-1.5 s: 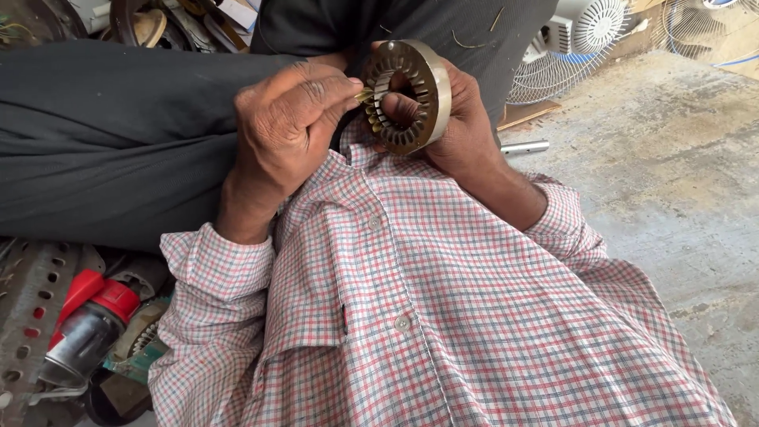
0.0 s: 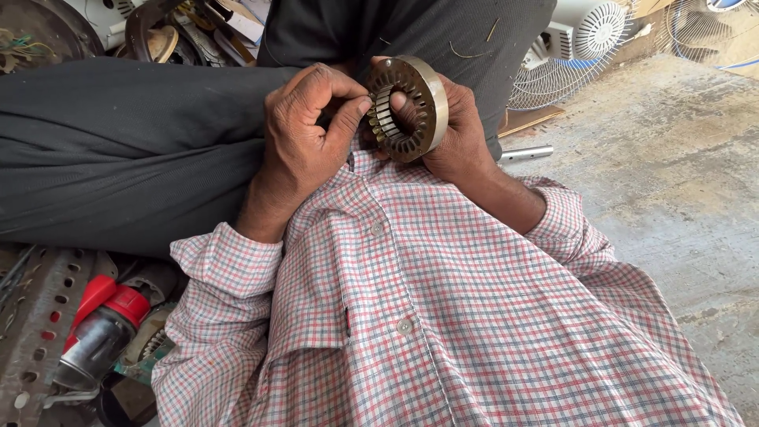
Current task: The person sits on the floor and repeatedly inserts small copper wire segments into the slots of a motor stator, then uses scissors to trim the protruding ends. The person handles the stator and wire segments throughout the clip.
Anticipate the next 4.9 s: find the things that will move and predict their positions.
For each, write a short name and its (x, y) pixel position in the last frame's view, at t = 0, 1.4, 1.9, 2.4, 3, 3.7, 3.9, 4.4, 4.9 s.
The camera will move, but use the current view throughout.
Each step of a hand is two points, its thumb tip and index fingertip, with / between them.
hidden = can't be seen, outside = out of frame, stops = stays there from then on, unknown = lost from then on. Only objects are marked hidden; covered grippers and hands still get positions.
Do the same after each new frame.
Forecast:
round slotted metal motor stator: (406, 108) (454, 70) (455, 68) (450, 68) (436, 79) (426, 85) (426, 85) (424, 67) (417, 167)
scissors with grey-purple handles: hidden hidden hidden hidden (272, 90) (302, 70) (297, 88) (351, 195) (457, 134)
right hand: (398, 100)/(377, 69) (436, 69)/(431, 23) (436, 71)/(446, 14) (437, 56)/(428, 13) (430, 66)/(418, 23) (422, 73)/(423, 27) (417, 75)/(414, 30) (408, 66)/(419, 19) (417, 93)/(406, 48)

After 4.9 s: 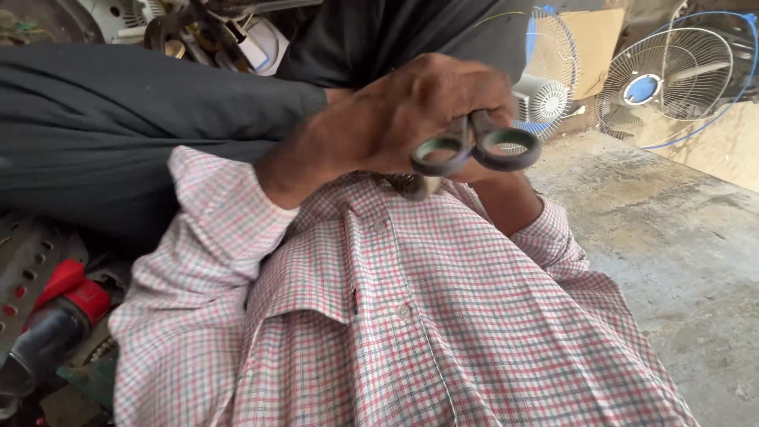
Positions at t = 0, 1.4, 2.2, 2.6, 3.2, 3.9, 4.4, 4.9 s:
round slotted metal motor stator: (413, 180) (425, 118) (434, 108) (433, 110) (428, 102) (452, 99) (464, 116) (453, 112)
scissors with grey-purple handles: (472, 133) (325, 120) (297, 107) (308, 116) (329, 80) (373, 63) (282, 17) (412, 127)
left hand: (503, 127)/(505, 95) (390, 106)/(383, 103) (373, 93)/(362, 87) (377, 97)/(368, 95) (388, 85)/(384, 83) (419, 83)/(409, 77) (349, 53)/(349, 62) (424, 112)/(408, 90)
right hand: (420, 116)/(412, 80) (419, 104)/(420, 71) (428, 94)/(425, 55) (427, 95)/(424, 55) (427, 89)/(426, 53) (440, 84)/(425, 54) (443, 97)/(419, 61) (434, 128)/(419, 68)

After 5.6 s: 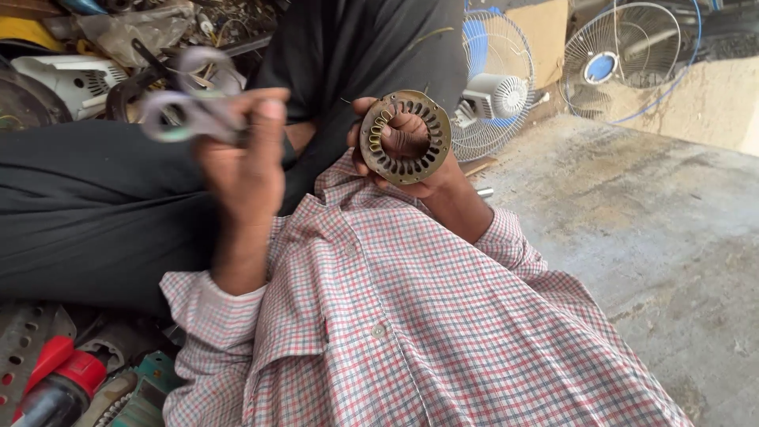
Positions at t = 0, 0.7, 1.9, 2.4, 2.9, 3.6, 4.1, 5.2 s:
round slotted metal motor stator: (404, 136) (402, 128) (439, 102) stops
scissors with grey-purple handles: (216, 113) (207, 105) hidden hidden hidden hidden hidden (377, 138)
small yellow-brown insulation piece: hidden hidden hidden hidden hidden (355, 122) (367, 104) (305, 124)
left hand: (276, 104)/(280, 98) (267, 111)/(260, 92) unknown
right hand: (383, 124)/(353, 99) (391, 124)/(377, 89) (427, 49)/(419, 18) (389, 63)/(385, 31) (369, 109)/(362, 85) (392, 109)/(374, 106) (384, 113)/(376, 97) (380, 181)/(375, 159)

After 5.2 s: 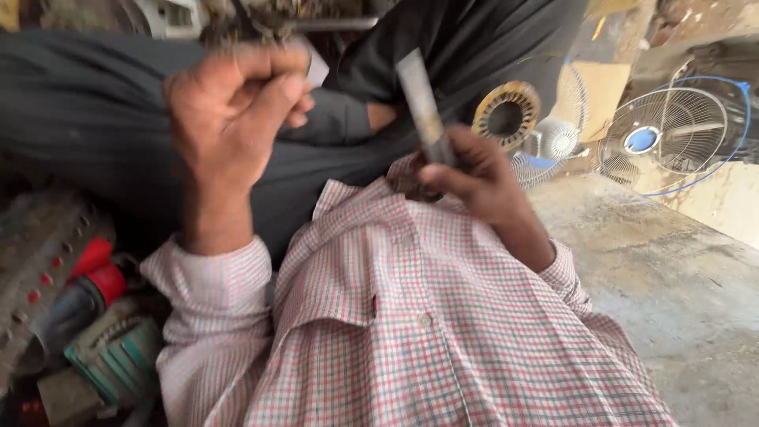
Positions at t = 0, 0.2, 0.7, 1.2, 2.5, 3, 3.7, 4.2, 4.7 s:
scissors with grey-purple handles: (429, 128) (446, 130) (438, 128) (420, 132) (412, 138) (412, 139) (439, 127) (435, 139) (423, 154)
small yellow-brown insulation piece: (363, 81) (347, 81) (399, 100) (412, 112) (397, 96) (397, 97) (402, 109) (402, 104) (406, 101)
left hand: (314, 78)/(310, 66) (336, 84)/(331, 68) (394, 85)/(380, 81) (408, 85)/(382, 51) (393, 71)/(383, 85) (395, 70)/(384, 80) (399, 93)/(372, 64) (400, 89)/(385, 60) (399, 86)/(386, 82)
right hand: (418, 177)/(420, 151) (450, 178)/(437, 118) (433, 203)/(419, 124) (415, 208)/(406, 130) (414, 212)/(397, 134) (410, 205)/(396, 134) (419, 191)/(426, 118) (431, 208)/(425, 129) (423, 217)/(406, 146)

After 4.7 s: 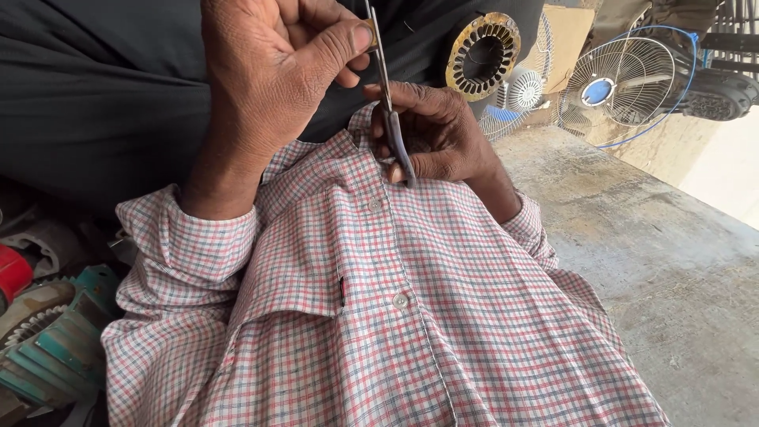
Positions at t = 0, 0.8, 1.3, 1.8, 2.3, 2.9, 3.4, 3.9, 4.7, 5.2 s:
scissors with grey-purple handles: (389, 104) (429, 120) (430, 135) stops
small yellow-brown insulation piece: (369, 36) (353, 33) (429, 83) (421, 88) (430, 78) (435, 69) (442, 66) (418, 64) (408, 57) (408, 76)
left hand: (358, 13)/(342, 7) (357, 24)/(350, 4) (417, 89)/(416, 75) (418, 91)/(421, 79) (425, 79)/(424, 65) (439, 71)/(432, 68) (449, 66)/(443, 60) (423, 59)/(421, 56) (403, 62)/(408, 48) (408, 80)/(409, 72)
right hand: (391, 179)/(369, 95) (435, 159)/(433, 115) (436, 97)/(430, 82) (434, 95)/(420, 78) (434, 85)/(442, 71) (439, 70)/(439, 64) (443, 71)/(434, 60) (427, 69)/(414, 63) (414, 69)/(407, 57) (414, 79)/(401, 71)

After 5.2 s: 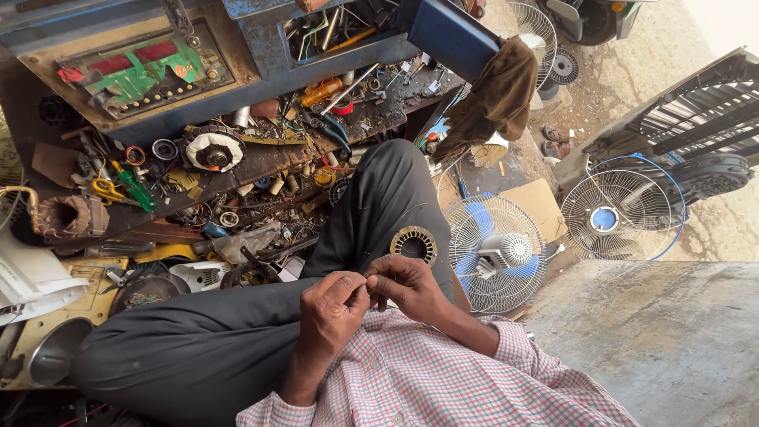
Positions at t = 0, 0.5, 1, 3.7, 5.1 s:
small yellow-brown insulation piece: (366, 280) (368, 278) (372, 273) hidden (383, 271)
left hand: (364, 282)/(361, 278) (366, 278)/(365, 273) (367, 276)/(362, 276) outside (377, 277)/(378, 272)
right hand: (373, 280)/(367, 280) (376, 277)/(371, 276) (373, 275)/(374, 275) outside (384, 269)/(384, 265)

